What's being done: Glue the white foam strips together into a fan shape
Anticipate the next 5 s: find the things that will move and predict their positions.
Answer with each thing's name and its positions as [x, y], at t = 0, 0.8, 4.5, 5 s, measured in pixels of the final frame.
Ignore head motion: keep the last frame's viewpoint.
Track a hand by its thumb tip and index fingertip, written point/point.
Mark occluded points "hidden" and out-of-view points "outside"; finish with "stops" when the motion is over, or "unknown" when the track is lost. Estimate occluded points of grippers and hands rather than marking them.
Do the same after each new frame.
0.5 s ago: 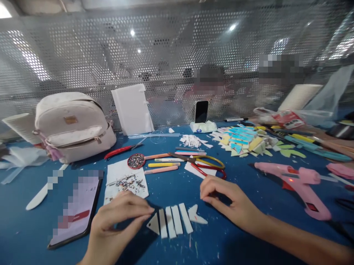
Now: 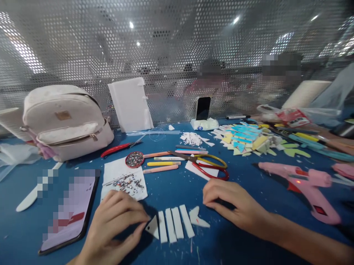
left hand: [140, 215]/[148, 220] [144, 227]/[151, 225] unknown
right hand: [207, 201]/[207, 207] [207, 203]/[209, 210] [201, 235]/[179, 197] [205, 224]/[181, 203]

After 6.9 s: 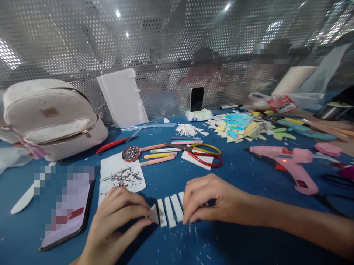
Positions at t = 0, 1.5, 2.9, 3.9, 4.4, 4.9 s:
left hand: [148, 216]/[152, 216] [144, 209]/[150, 214] [144, 216]/[155, 215] [145, 217]/[156, 215] [144, 223]/[156, 218] [144, 227]/[154, 218]
right hand: [188, 223]/[183, 226] [197, 188]/[199, 191] [203, 191]/[208, 198] [203, 190]/[206, 198] [203, 193]/[208, 199] [202, 193]/[210, 197]

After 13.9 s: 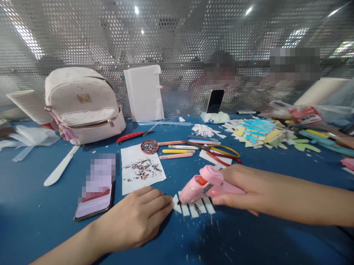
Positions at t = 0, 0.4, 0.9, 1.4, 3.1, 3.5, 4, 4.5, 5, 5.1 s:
pink hot glue gun: [207, 184] [206, 183] [204, 182] [203, 180] [294, 150] [306, 160] [302, 167] [299, 167] stops

